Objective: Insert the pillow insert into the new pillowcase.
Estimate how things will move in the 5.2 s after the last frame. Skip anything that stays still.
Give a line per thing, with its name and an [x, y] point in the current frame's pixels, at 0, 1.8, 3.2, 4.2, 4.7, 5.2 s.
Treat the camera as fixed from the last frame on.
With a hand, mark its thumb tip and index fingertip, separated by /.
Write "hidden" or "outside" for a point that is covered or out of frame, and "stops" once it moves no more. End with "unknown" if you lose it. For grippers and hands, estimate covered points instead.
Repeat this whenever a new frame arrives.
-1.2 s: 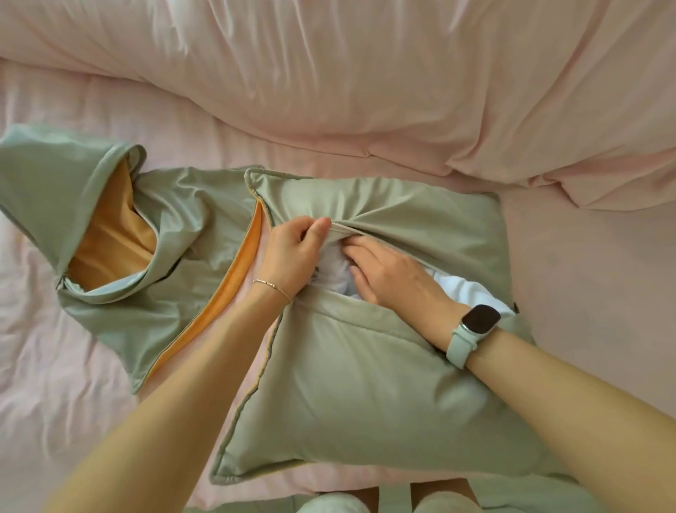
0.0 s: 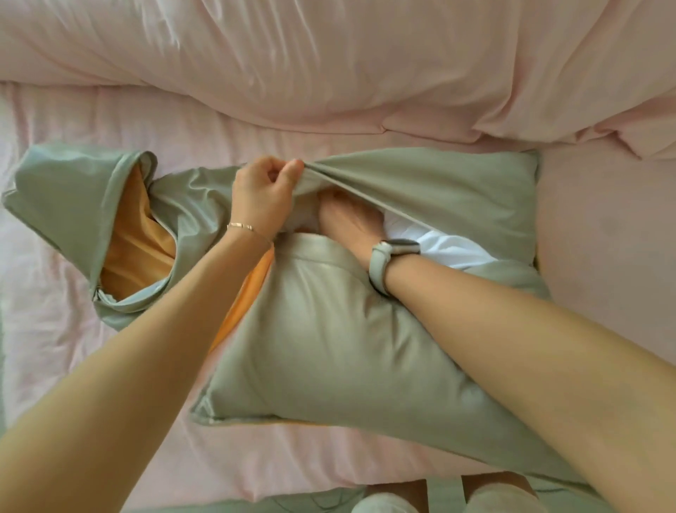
green pillowcase with orange back: [370, 317] [291, 296] [495, 326] [514, 331] [509, 356] [506, 358]
white pillow insert: [423, 241] [341, 243] [478, 280] [502, 289] [493, 320] [503, 318]
left hand: [301, 157]/[295, 172] [218, 142]/[217, 156] [399, 258]/[393, 243] [457, 353]/[424, 331] [429, 327]/[394, 351] [408, 400]/[347, 373]
right hand: [303, 206]/[319, 182] [224, 190]/[223, 177] [553, 247]/[523, 222] [641, 301]/[611, 265] [607, 334]/[606, 332] [580, 373]/[566, 338]

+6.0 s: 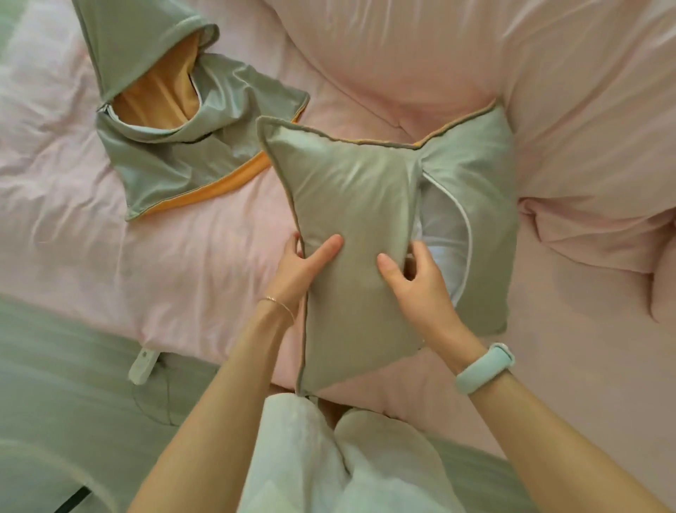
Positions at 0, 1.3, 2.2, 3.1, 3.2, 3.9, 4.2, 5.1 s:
green pillowcase with orange back: [386, 238] [387, 215] [341, 264] [298, 301] [302, 298] [309, 317] [305, 288] [292, 298]
white pillow insert: [438, 233] [366, 227] [370, 293] [347, 321] [348, 317] [335, 339] [311, 300] [316, 269]
left hand: [347, 241]/[311, 224] [296, 187]/[285, 207] [320, 197]/[326, 202] [279, 276]/[246, 220] [282, 272]/[259, 219] [279, 275]/[254, 262] [257, 218]/[250, 236] [306, 252]/[302, 238]
right hand: [374, 253]/[382, 254] [311, 167]/[307, 149] [342, 183]/[349, 172] [294, 241]/[300, 224] [286, 230]/[280, 195] [300, 267]/[313, 236] [305, 194]/[317, 208] [335, 260]/[336, 262]

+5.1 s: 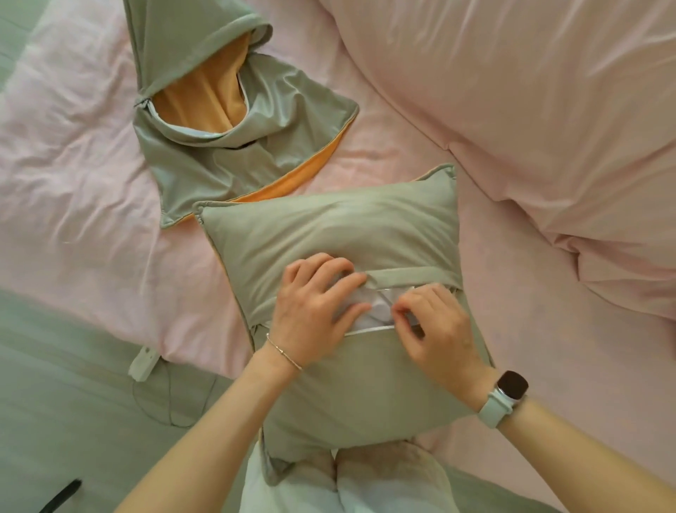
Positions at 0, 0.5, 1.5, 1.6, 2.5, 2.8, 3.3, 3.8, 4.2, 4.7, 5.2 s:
green pillowcase with orange back: [349, 338] [356, 325] [359, 334] [359, 334] [354, 337] [355, 329] [348, 328] [355, 348] [360, 334] [360, 325] [365, 335]
white pillow insert: [375, 309] [360, 280] [361, 288] [365, 288] [360, 294] [358, 284] [341, 284] [339, 304] [371, 285] [368, 268] [374, 298]
left hand: [367, 291]/[361, 273] [354, 256]/[347, 234] [345, 243]/[343, 240] [339, 258]/[355, 265] [357, 248]/[366, 240] [345, 235]/[362, 227] [344, 223]/[357, 217] [335, 243]/[354, 240] [345, 230]/[360, 226] [368, 255]/[359, 222] [377, 259]/[366, 226]
right hand: [396, 302]/[397, 304] [367, 303]/[378, 272] [386, 295]/[393, 263] [386, 287]/[393, 265] [375, 289]/[390, 305] [384, 262]/[380, 263] [369, 269]/[359, 239] [364, 286]/[361, 300] [421, 302]/[415, 287] [379, 283]/[393, 247] [405, 300]/[401, 309]

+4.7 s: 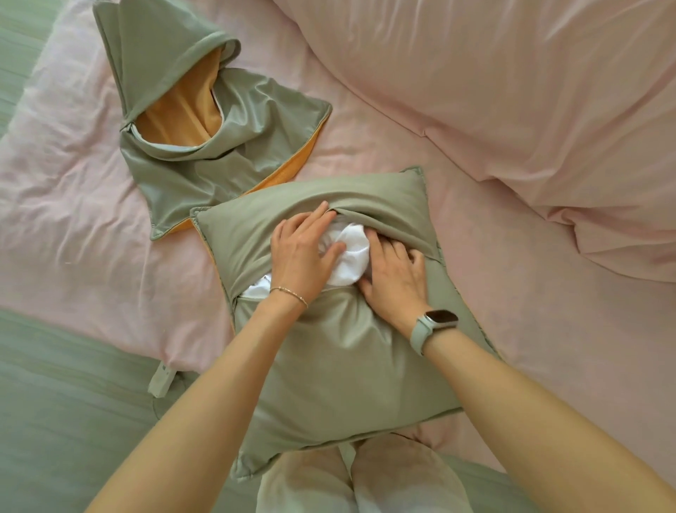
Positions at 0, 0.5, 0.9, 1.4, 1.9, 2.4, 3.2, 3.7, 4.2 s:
green pillowcase with orange back: [343, 315] [350, 324] [335, 329] [332, 348] [333, 345] [340, 346] [338, 355] [336, 348] [327, 328]
white pillow insert: [346, 257] [356, 287] [326, 280] [333, 302] [332, 308] [333, 314] [335, 324] [332, 323] [313, 340]
left hand: [342, 243]/[331, 213] [354, 247]/[341, 217] [318, 247]/[324, 230] [311, 281]/[316, 257] [315, 331]/[312, 317] [320, 360]/[314, 352] [316, 374]/[301, 370] [324, 354]/[301, 353] [290, 345]/[279, 350]
right hand: [361, 272]/[371, 235] [388, 286]/[384, 295] [347, 291]/[334, 288] [329, 324]/[349, 339] [354, 322]/[353, 309] [360, 364]/[359, 336] [357, 362]/[368, 360] [356, 353]/[382, 350] [338, 337]/[347, 332]

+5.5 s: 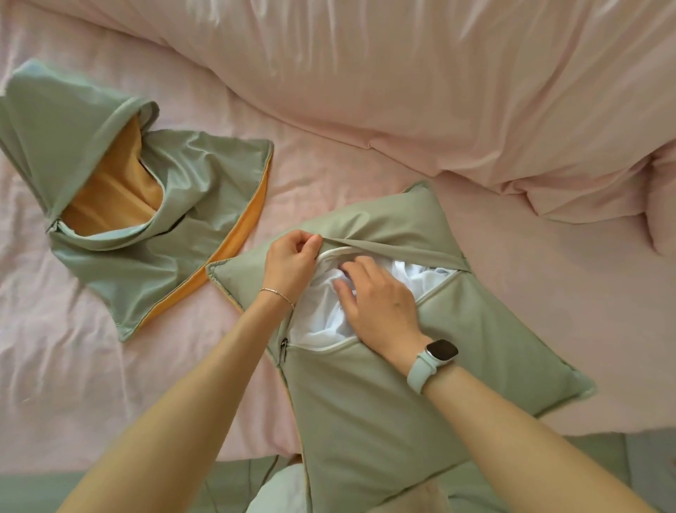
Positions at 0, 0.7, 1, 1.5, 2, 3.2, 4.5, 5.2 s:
green pillowcase with orange back: [380, 349] [370, 351] [374, 332] [357, 323] [365, 320] [356, 320] [379, 326] [382, 328]
white pillow insert: [333, 301] [339, 300] [359, 291] [385, 278] [383, 269] [382, 270] [365, 276] [389, 260]
left hand: [316, 235]/[321, 248] [320, 241]/[320, 251] [342, 216]/[338, 228] [368, 260]/[377, 253] [358, 260]/[369, 225] [367, 262]/[365, 230] [399, 288]/[398, 273] [434, 273]/[419, 283]
right hand: [336, 277]/[342, 275] [362, 272]/[362, 243] [375, 212]/[388, 231] [392, 206]/[408, 231] [388, 198]/[400, 220] [386, 198]/[389, 220] [428, 289]/[427, 259] [442, 222]/[443, 232]

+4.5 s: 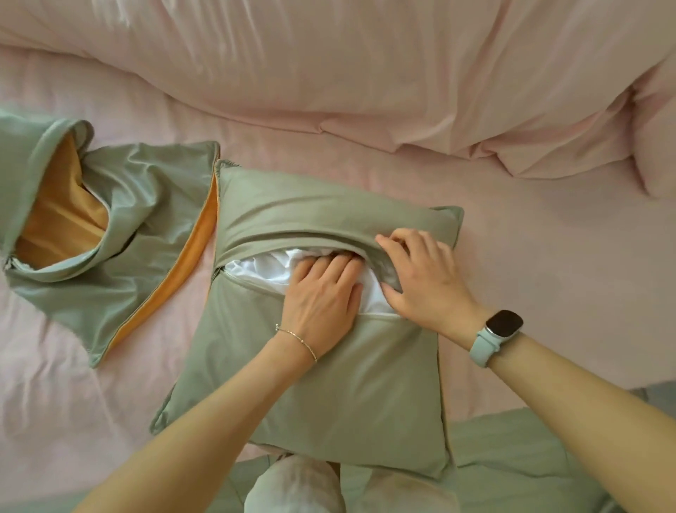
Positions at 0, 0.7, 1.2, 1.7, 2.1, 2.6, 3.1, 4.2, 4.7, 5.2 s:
green pillowcase with orange back: [338, 323] [340, 324] [345, 311] [334, 318] [335, 317] [332, 311] [329, 330] [315, 304] [320, 317] [335, 308]
white pillow insert: [317, 273] [337, 253] [335, 247] [345, 259] [337, 257] [337, 266] [336, 288] [318, 245] [333, 255] [357, 253]
left hand: [353, 281]/[353, 265] [383, 262]/[375, 273] [379, 261]/[380, 224] [371, 278]/[360, 289] [403, 284]/[406, 255] [391, 283]/[375, 297] [319, 280]/[321, 264] [311, 250]/[299, 273] [316, 252]/[311, 235] [359, 265]/[341, 225]
right hand: [383, 278]/[384, 245] [395, 204]/[398, 214] [403, 194]/[404, 202] [391, 214]/[394, 222] [405, 221]/[406, 221] [415, 222]/[411, 223] [339, 247]/[334, 227] [301, 181]/[305, 191] [327, 196]/[319, 190] [371, 188]/[371, 194]

